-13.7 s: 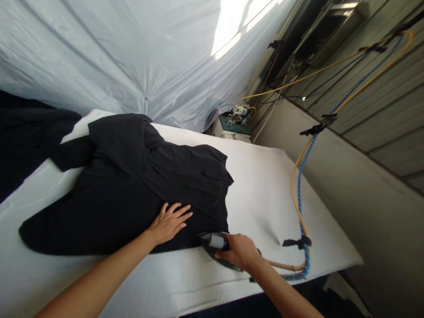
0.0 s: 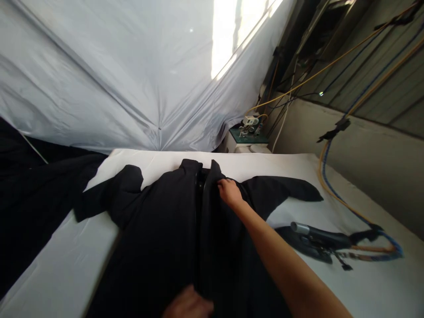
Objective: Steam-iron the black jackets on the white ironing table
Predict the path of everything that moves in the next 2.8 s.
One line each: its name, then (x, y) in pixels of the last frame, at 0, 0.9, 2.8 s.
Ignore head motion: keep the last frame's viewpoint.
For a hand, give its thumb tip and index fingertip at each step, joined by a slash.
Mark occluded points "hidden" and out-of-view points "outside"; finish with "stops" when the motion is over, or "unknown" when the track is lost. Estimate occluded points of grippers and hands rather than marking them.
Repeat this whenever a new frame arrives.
black jacket: (195, 243) (197, 217) (187, 281)
steam iron: (310, 242) (310, 242) (216, 235)
right hand: (220, 187)/(219, 185) (210, 170)/(214, 164) (200, 235)/(208, 225)

